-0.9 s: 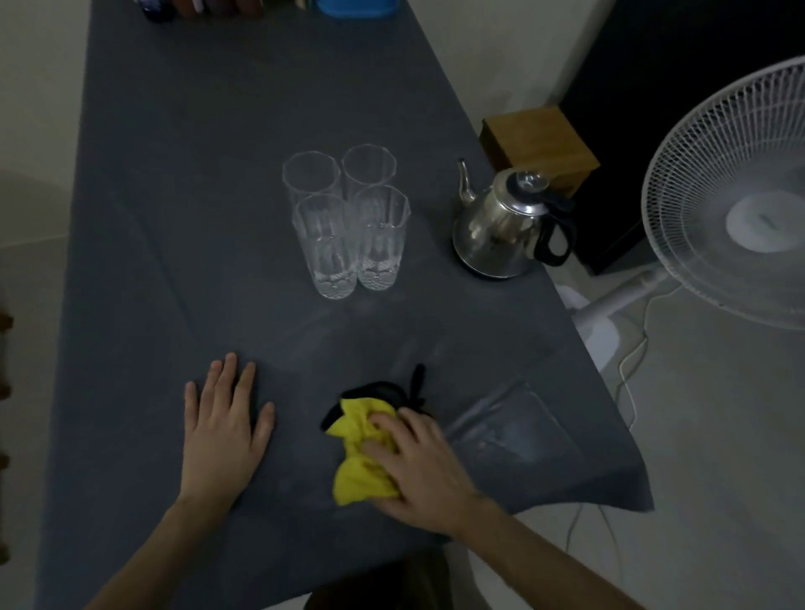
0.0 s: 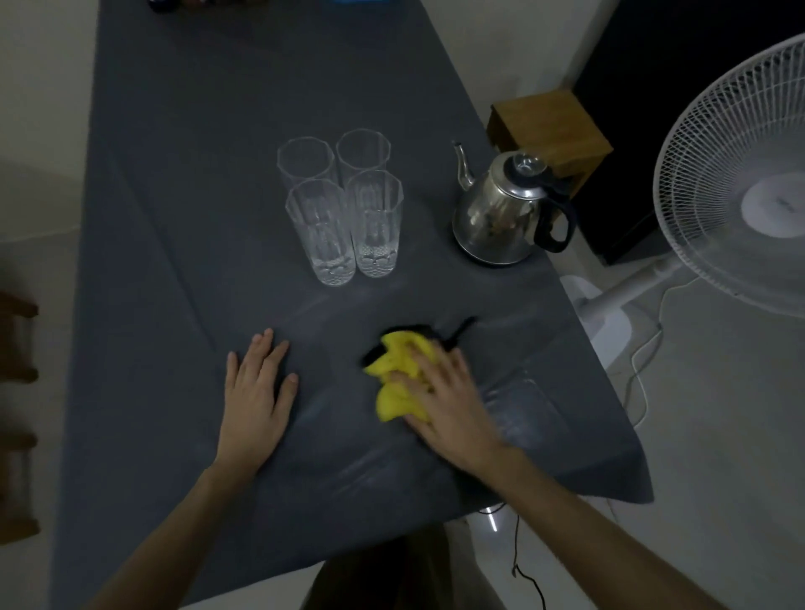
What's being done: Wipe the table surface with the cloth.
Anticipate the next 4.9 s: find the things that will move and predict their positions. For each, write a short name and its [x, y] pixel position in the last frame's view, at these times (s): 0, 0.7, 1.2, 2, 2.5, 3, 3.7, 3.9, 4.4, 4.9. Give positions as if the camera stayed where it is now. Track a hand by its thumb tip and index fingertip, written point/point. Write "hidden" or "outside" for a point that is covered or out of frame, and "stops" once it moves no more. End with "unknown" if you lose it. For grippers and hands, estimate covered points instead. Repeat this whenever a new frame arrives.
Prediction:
yellow cloth with black edging: [405, 370] [428, 314] [390, 347] [374, 365] [330, 342] [325, 432] [245, 530] [347, 400] [228, 499] [220, 419]
left hand: [295, 373]/[285, 344] [253, 407]/[242, 368] [247, 379]/[233, 354] [219, 399]/[214, 361] [209, 395]/[203, 358] [183, 439]/[176, 403] [164, 491]/[157, 452] [167, 489]/[159, 450] [149, 454]/[148, 420] [147, 458]/[148, 418]
right hand: [402, 411]/[393, 373] [423, 347]/[424, 320] [409, 385]/[398, 355] [397, 406]/[378, 376] [322, 386]/[315, 348] [356, 461]/[326, 443] [275, 546]/[253, 534] [357, 431]/[346, 407] [257, 522]/[242, 499] [237, 457]/[224, 432]

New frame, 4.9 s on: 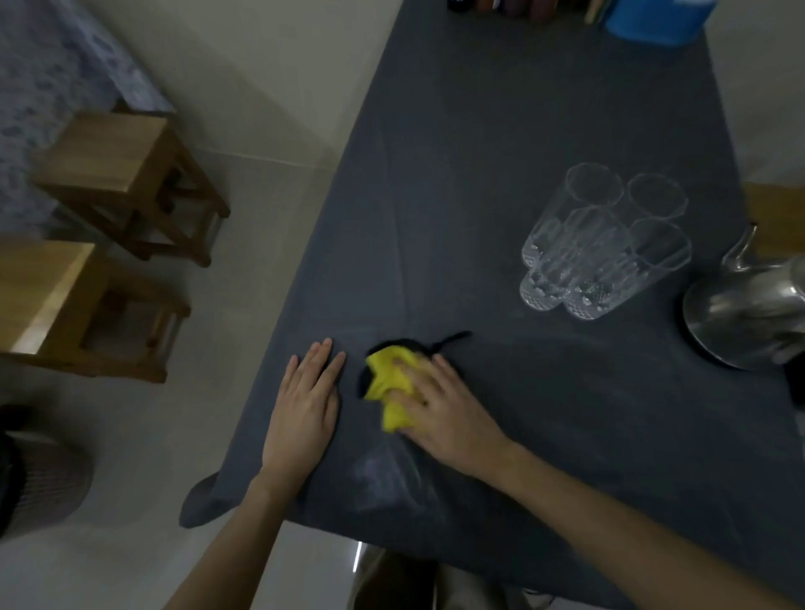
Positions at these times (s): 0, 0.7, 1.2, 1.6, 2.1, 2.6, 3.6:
yellow cloth with black edging: [395, 382] [365, 392] [490, 340] [505, 400] [510, 392] [680, 413] [724, 475]
left hand: [332, 386]/[339, 352] [321, 379]/[318, 345] [390, 367]/[393, 337] [424, 363]/[424, 333] [459, 388]/[459, 354] [533, 392]/[535, 359] [538, 400]/[520, 373]
right hand: [399, 424]/[393, 395] [381, 424]/[371, 401] [479, 376]/[484, 353] [517, 443]/[508, 409] [509, 433]/[506, 398] [667, 434]/[666, 419] [705, 508]/[701, 483]

